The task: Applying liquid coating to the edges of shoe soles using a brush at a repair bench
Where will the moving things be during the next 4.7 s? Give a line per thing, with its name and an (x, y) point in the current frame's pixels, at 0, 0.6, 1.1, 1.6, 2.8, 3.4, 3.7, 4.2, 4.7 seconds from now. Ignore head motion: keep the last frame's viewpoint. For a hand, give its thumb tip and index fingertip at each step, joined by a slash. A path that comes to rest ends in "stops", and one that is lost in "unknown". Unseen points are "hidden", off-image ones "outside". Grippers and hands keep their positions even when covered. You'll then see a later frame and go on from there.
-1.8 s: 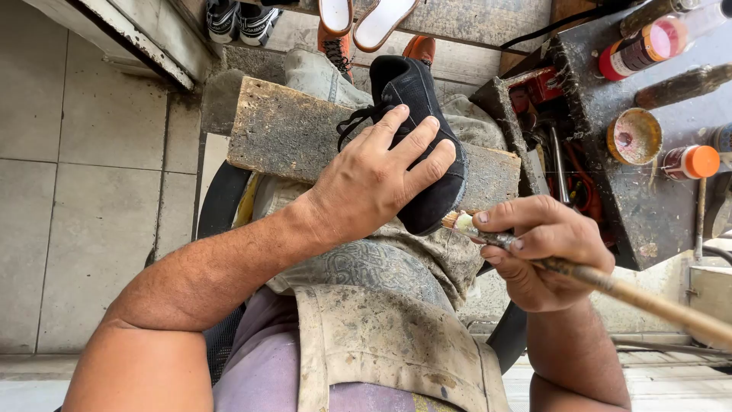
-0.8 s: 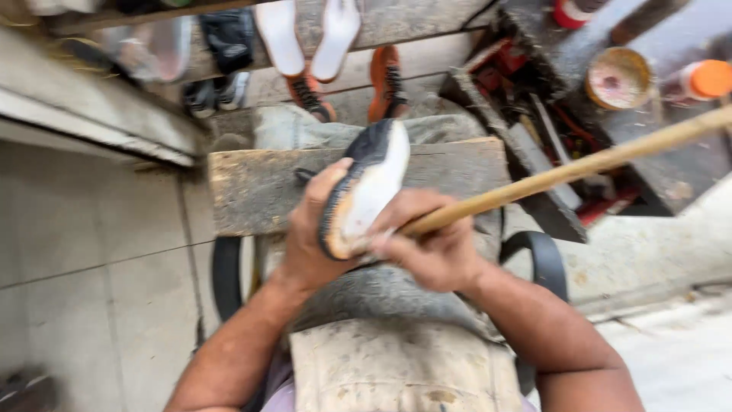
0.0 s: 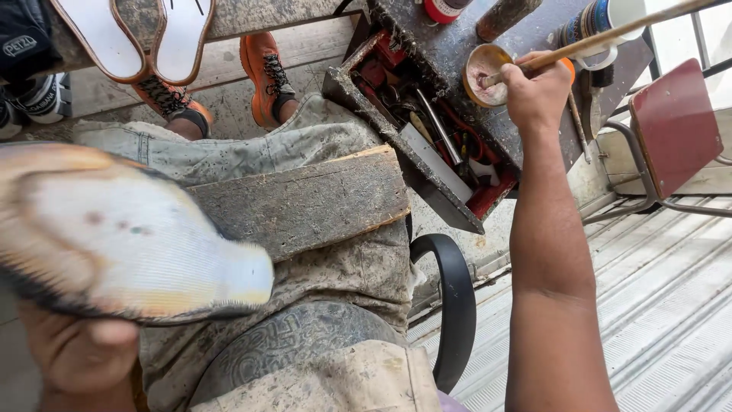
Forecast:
black suede sneaker with white underside: (126, 235) (240, 253) (269, 285) (270, 293) (252, 294) (253, 293) (257, 291) (273, 298) (274, 304)
long wooden-handled brush: (600, 40) (541, 87) (482, 213) (490, 211) (443, 310) (457, 322) (463, 309) (478, 235) (481, 209)
left hand: (117, 331)/(48, 244) (250, 303)/(231, 200) (278, 343)/(264, 234) (273, 354)/(261, 246) (266, 302)/(263, 207) (268, 292)/(270, 210) (272, 301)/(273, 217) (272, 337)/(273, 244) (269, 358)/(277, 269)
right hand: (507, 66)/(514, 66) (546, 79)/(551, 85) (403, 233)/(416, 205) (405, 226)/(419, 204) (351, 315)/(368, 305) (353, 297)/(373, 300) (359, 285)/(380, 289) (375, 229)/(399, 230) (391, 237)/(407, 221)

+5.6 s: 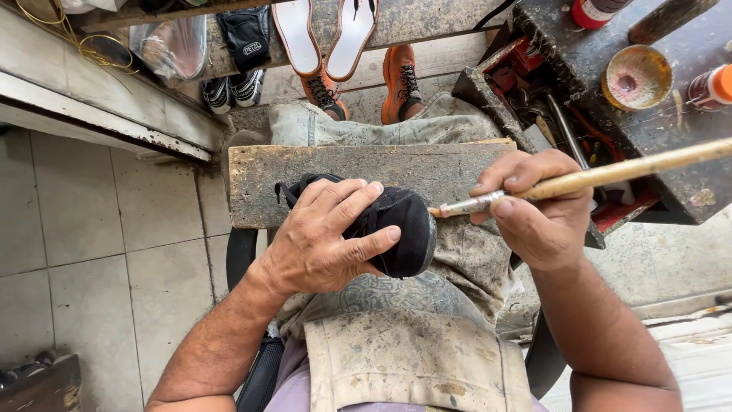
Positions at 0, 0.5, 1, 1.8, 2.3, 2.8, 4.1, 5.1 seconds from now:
black suede sneaker with white underside: (383, 223) (378, 222) (370, 217) (368, 214) (362, 204) (342, 180) (402, 217) (393, 218)
long wooden-handled brush: (581, 180) (562, 298) (560, 189) (557, 224) (645, 179) outside (587, 164) (542, 179)
left hand: (383, 271)/(396, 231) (374, 269)/(391, 220) (377, 259)/(393, 248) (372, 257)/(377, 236) (353, 226)/(350, 196) (314, 190)/(310, 136) (410, 188)/(417, 140) (409, 178)/(418, 139)
right hand: (497, 207)/(515, 184) (456, 291)/(472, 288) (487, 224)/(501, 204) (477, 253)/(495, 238) (506, 213)/(525, 197) (656, 77)/(664, 70) (499, 181)/(512, 162) (465, 186)/(489, 179)

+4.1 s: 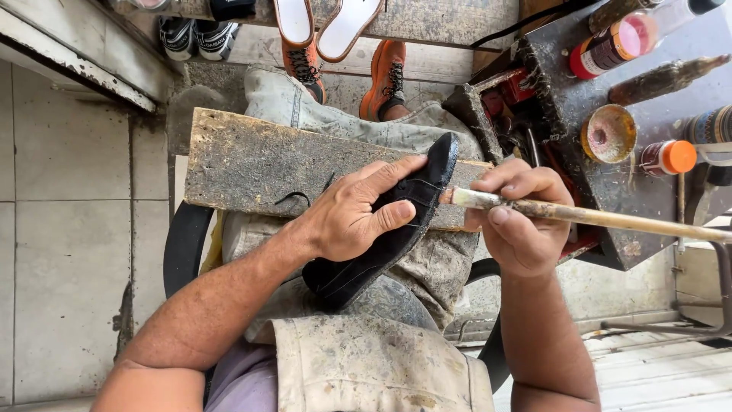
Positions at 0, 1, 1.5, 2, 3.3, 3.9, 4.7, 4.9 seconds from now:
long wooden-handled brush: (588, 216) (546, 223) (533, 232) (552, 253) (624, 184) (626, 170) (615, 152) (607, 187)
right hand: (499, 214)/(515, 197) (467, 213)/(491, 211) (443, 225)/(463, 224) (458, 233)/(479, 231) (507, 171)/(534, 172) (507, 166)/(532, 168) (498, 163)/(522, 163) (476, 204)/(502, 201)

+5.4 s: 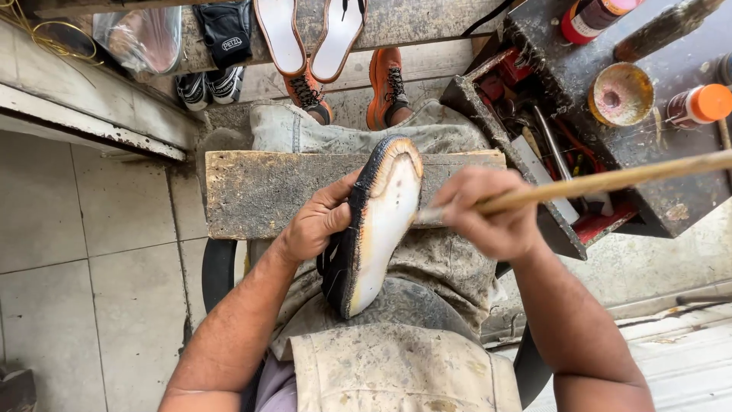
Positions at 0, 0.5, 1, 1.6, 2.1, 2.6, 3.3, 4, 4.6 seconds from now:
black suede sneaker with white underside: (375, 227) (380, 230) (381, 230) (376, 232) (370, 214) (372, 225) (385, 241) (389, 243) (380, 238)
long wooden-handled brush: (578, 187) (579, 152) (554, 172) (650, 216) outside outside (687, 177) (547, 197) (506, 276)
left hand: (347, 209)/(369, 169) (360, 211)/(382, 173) (368, 209)/(387, 176) (349, 211)/(371, 187) (357, 223)/(367, 160) (363, 225)/(369, 169) (389, 231)/(391, 177) (390, 229)/(391, 175) (386, 222)/(386, 176)
right hand: (445, 215)/(456, 219) (455, 170)/(468, 183) (433, 200)/(446, 202) (447, 239)/(448, 240) (631, 99)/(638, 94) (655, 83)/(660, 89) (617, 147)/(606, 152) (463, 214)/(480, 205) (422, 270)/(441, 264)

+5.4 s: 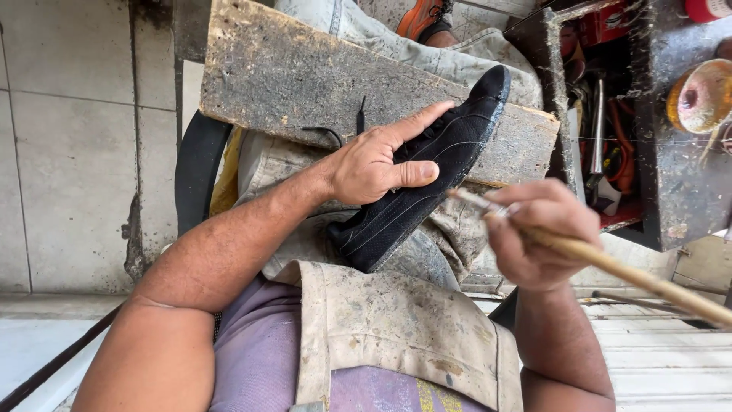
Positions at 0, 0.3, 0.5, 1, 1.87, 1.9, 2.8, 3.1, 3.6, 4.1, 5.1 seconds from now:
long wooden-handled brush: (589, 262) (607, 251) (655, 195) (726, 124) (701, 194) (699, 194) (561, 282) (541, 308) (543, 305) (577, 265) (689, 129)
left hand: (434, 168)/(446, 103) (437, 172)/(451, 103) (440, 178)/(456, 105) (445, 186)/(469, 106) (444, 188)/(466, 112) (444, 189)/(466, 113) (436, 170)/(449, 105) (434, 164)/(444, 102) (432, 163)/(441, 103) (431, 160)/(439, 99) (439, 181)/(461, 110)
right hand: (494, 215)/(513, 221) (503, 215)/(524, 220) (556, 156)/(584, 157) (588, 102)/(615, 103) (573, 170)/(589, 171) (569, 176)/(585, 177) (464, 248)/(469, 252) (442, 264)/(440, 278) (453, 247)/(460, 261) (483, 223)/(496, 229) (579, 99)/(602, 105)

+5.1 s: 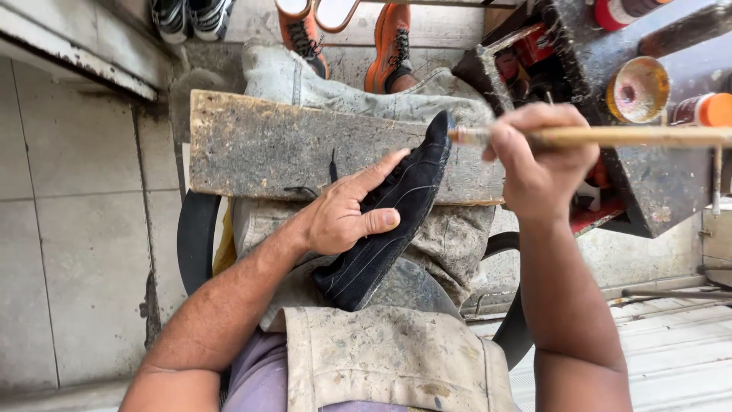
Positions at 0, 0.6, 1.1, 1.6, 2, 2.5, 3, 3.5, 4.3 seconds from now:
black suede sneaker with white underside: (391, 215) (383, 207) (374, 207) (373, 209) (366, 207) (370, 210) (384, 210) stops
long wooden-handled brush: (590, 136) (562, 187) (577, 185) outside outside outside (526, 252) (528, 247) (533, 221)
left hand: (397, 216)/(406, 152) (369, 205)/(386, 149) (348, 206)/(369, 151) (352, 231)/(370, 160) (343, 248)/(339, 181) (353, 256)/(348, 196) (370, 263)/(360, 203) stops
right hand: (497, 126)/(517, 128) (432, 220)/(440, 223) (431, 213)/(454, 221) (641, 95)/(661, 99) (650, 89)/(654, 85) (715, 95)/(706, 90) (442, 269)/(459, 255) (446, 246)/(466, 238) (447, 215)/(466, 212)

